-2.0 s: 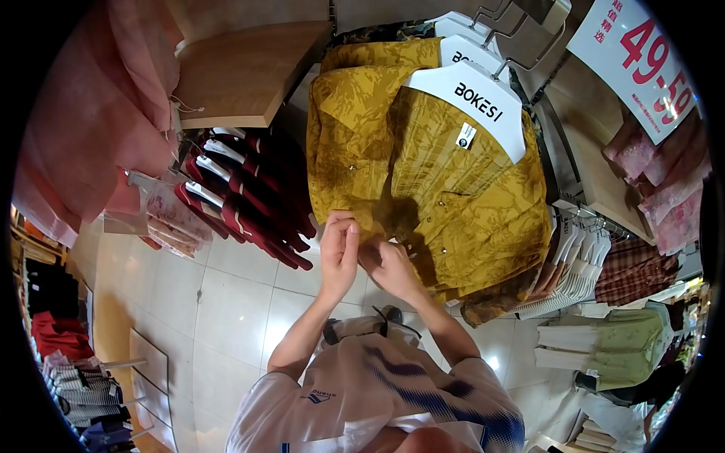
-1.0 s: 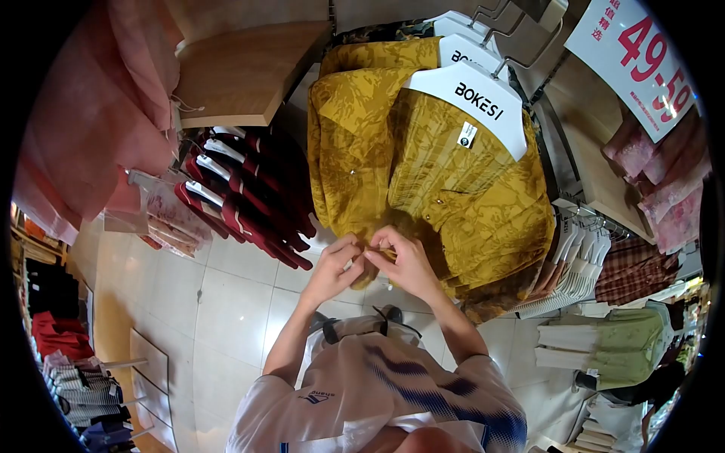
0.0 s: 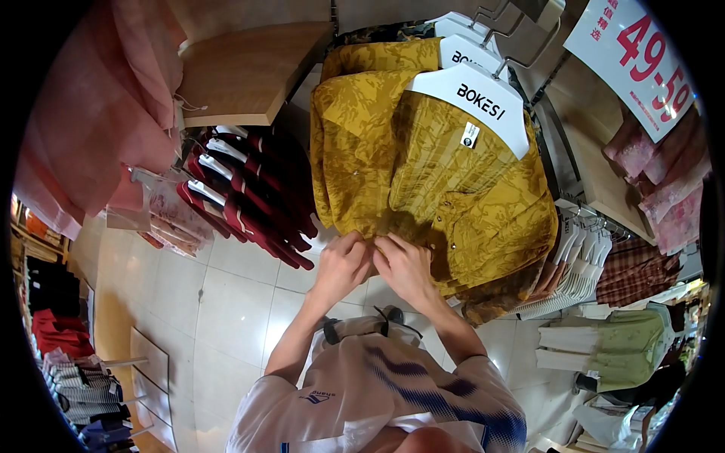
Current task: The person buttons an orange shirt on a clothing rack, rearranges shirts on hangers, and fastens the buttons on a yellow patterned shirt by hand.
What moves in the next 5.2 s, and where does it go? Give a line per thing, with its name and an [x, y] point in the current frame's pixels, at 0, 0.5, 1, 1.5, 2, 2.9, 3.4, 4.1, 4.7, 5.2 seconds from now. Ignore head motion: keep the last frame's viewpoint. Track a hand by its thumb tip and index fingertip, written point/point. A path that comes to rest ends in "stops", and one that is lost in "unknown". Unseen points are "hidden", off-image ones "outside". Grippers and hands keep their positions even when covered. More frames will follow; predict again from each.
left hand: [368, 255]/[362, 250] [364, 256]/[360, 251] [366, 256]/[365, 254] [363, 246]/[364, 248] [373, 252]/[370, 253] [368, 250]/[365, 248] [369, 247]/[365, 247] [370, 249]/[369, 248] [373, 248]/[370, 246] [380, 245]/[379, 240]
right hand: [377, 250]/[380, 245] [376, 248]/[379, 245] [381, 254]/[381, 248] [382, 253]/[380, 246] [379, 260]/[382, 249] [376, 260]/[383, 253] [374, 261]/[383, 253] [378, 253]/[384, 244] [384, 255]/[385, 249] [394, 249]/[393, 242]

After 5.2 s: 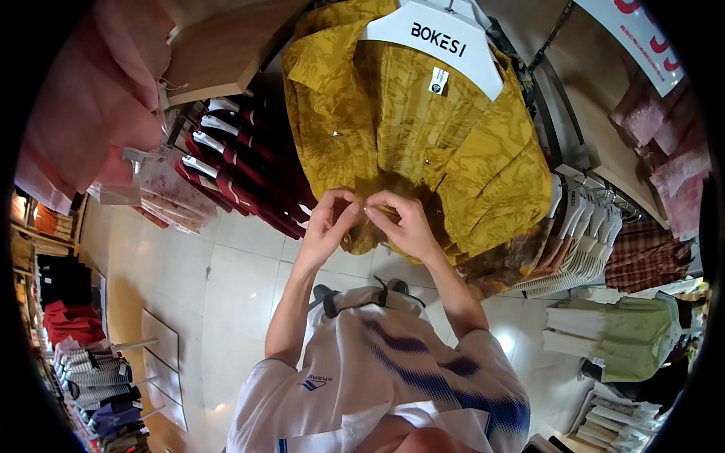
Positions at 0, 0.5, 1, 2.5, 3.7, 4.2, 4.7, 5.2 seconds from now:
left hand: [356, 207]/[356, 201] [368, 218]/[371, 212] [343, 218]/[344, 216] [332, 210]/[334, 217] [284, 201]/[290, 214] [271, 210]/[280, 223] [264, 236]/[267, 243] [360, 227]/[361, 235]
right hand: [370, 210]/[369, 203] [382, 216]/[384, 209] [393, 210]/[395, 203] [388, 199]/[384, 202] [369, 234]/[372, 237] stops

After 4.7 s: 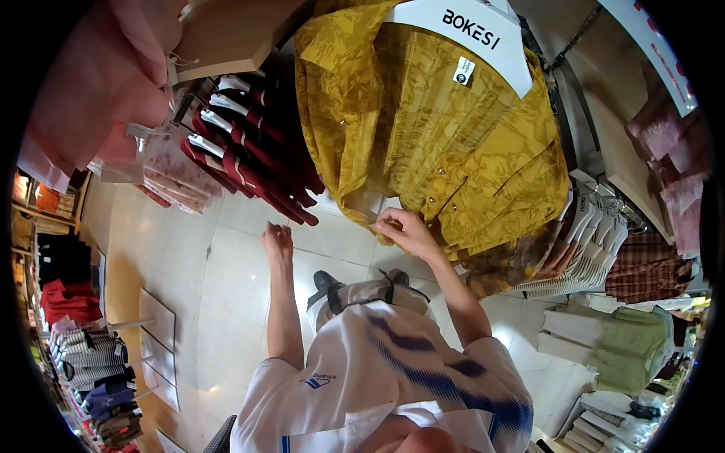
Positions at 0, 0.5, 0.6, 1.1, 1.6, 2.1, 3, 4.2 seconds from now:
left hand: [268, 219]/[271, 226] [368, 215]/[369, 223] [368, 217]/[369, 224] [361, 216]/[357, 220] [363, 231]/[364, 230] [364, 233]/[364, 232] [363, 234]/[357, 233] [356, 227]/[354, 221]
right hand: [378, 225]/[380, 226] [378, 227]/[381, 229] [382, 227]/[384, 226] [369, 236]/[373, 222] [372, 234]/[372, 224] [380, 234]/[380, 229] [377, 238]/[380, 237] [372, 229]/[378, 228]

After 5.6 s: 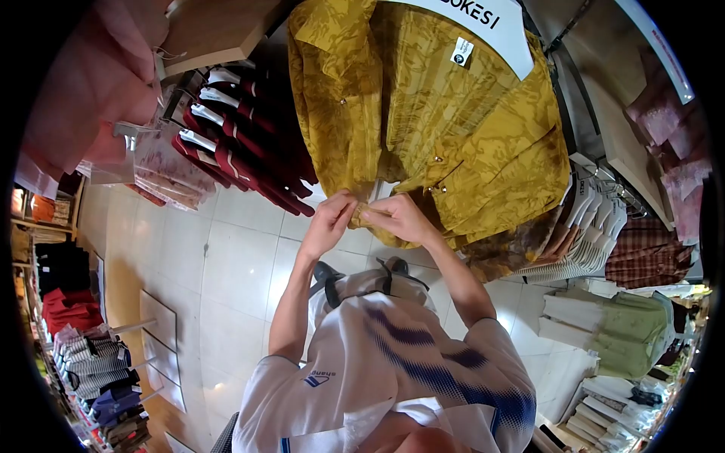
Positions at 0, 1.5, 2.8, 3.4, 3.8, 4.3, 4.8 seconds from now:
left hand: [354, 204]/[355, 204] [358, 210]/[357, 213] [352, 233]/[350, 232] [348, 235]/[345, 234] [361, 201]/[346, 188] [352, 191]/[343, 188] [345, 205]/[337, 204]
right hand: [365, 212]/[384, 219] [364, 218]/[369, 209] [377, 214]/[384, 205] [361, 182]/[374, 193] [366, 173]/[368, 196] [363, 173]/[371, 195] [375, 193]/[378, 198]

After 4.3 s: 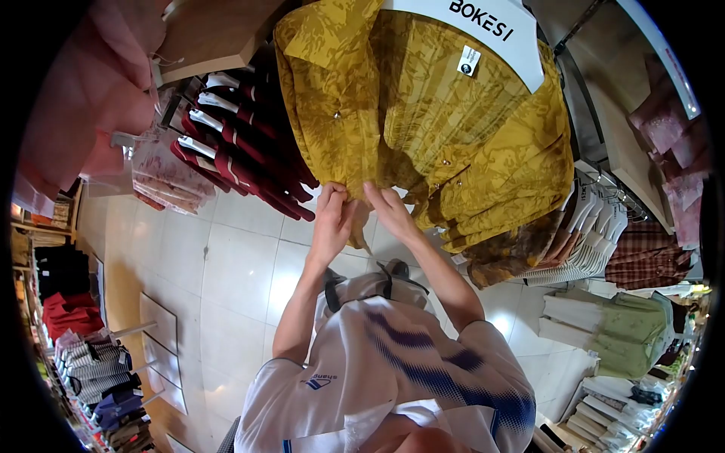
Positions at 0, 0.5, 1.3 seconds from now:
yellow patterned shirt on a white hanger: [424, 126] [424, 120] [465, 142]
left hand: [355, 201]/[346, 198] [347, 214]/[339, 213] [355, 33]/[336, 15]
right hand: [366, 182]/[374, 204] [378, 202]/[381, 206] [556, 161]/[575, 140]

